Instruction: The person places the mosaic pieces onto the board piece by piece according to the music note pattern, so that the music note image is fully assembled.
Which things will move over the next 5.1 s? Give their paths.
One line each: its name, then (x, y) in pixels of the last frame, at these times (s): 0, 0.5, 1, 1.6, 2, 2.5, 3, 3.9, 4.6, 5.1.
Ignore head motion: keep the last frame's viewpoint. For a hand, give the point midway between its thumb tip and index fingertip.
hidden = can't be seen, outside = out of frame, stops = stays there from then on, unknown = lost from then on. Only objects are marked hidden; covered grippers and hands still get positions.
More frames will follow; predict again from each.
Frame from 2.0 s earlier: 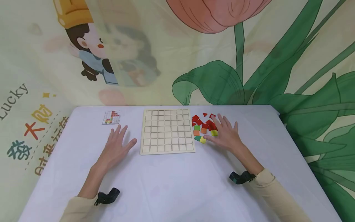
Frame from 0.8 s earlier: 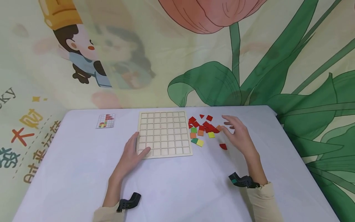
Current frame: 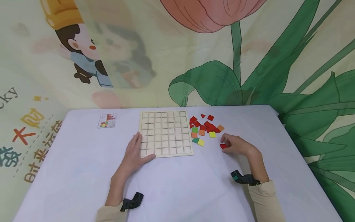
red quarter-circle tile: (223, 146) (221, 148) (216, 143) (180, 141) (168, 146) (165, 149) stops
right hand: (221, 148) (219, 151) (215, 146) (179, 145) (165, 149) (163, 151) (161, 152) (162, 154) (200, 136) (195, 142)

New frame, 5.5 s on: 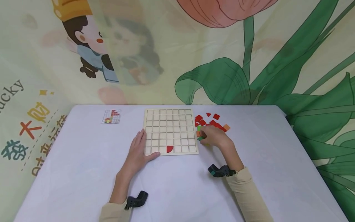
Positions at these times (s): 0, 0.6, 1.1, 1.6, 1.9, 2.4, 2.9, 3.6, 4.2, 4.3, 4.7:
green quarter-circle tile: (200, 138) (196, 124) (192, 123) (184, 126) (176, 130) (155, 142) (153, 150) stops
right hand: (201, 142) (195, 127) (190, 125) (184, 123) (175, 130) (153, 143) (153, 150) (154, 154) (154, 154) (155, 153) (157, 148)

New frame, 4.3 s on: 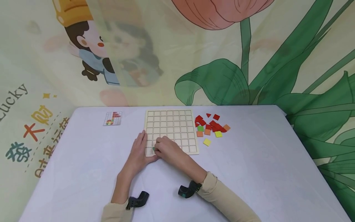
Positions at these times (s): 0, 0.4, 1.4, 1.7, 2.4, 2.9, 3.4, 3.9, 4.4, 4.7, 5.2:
red square tile: (216, 117) (216, 117) (216, 117) (216, 117) (216, 117) (216, 117) (183, 122) (174, 130) (172, 131) (172, 130) (171, 126)
right hand: (156, 154) (157, 148) (208, 113) (212, 120) (215, 119) (215, 118) (182, 125) (172, 132) (171, 133) (171, 133) (169, 127)

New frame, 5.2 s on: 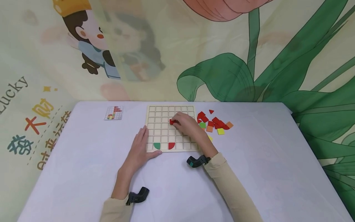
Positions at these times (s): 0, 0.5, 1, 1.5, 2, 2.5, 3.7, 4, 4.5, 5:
yellow square tile: (221, 131) (221, 131) (221, 131) (221, 131) (221, 131) (221, 131) (218, 130) (219, 130) (184, 129) (164, 139)
right hand: (171, 124) (170, 123) (182, 120) (215, 111) (221, 112) (215, 123) (217, 133) (218, 132) (183, 131) (162, 142)

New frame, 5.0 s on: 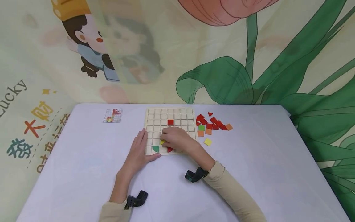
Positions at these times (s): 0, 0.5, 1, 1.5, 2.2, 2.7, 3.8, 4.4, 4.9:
red quarter-circle tile: (223, 127) (223, 127) (223, 127) (223, 127) (222, 126) (223, 126) (156, 132) (156, 135) (155, 136)
right hand: (161, 144) (160, 145) (186, 122) (221, 121) (223, 128) (223, 129) (153, 135) (154, 137) (155, 138)

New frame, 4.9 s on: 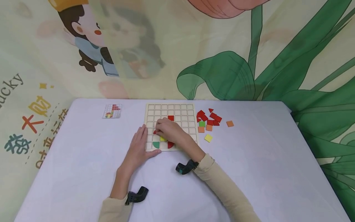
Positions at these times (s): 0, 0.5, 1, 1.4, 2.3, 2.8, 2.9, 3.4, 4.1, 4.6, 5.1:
red wedge-shaped tile: (216, 123) (216, 123) (216, 123) (216, 123) (216, 123) (216, 123) (216, 123) (216, 126) (211, 123) (164, 130) (164, 131)
right hand: (155, 134) (156, 135) (159, 133) (182, 116) (207, 113) (214, 129) (215, 129) (215, 129) (209, 126) (162, 134) (160, 135)

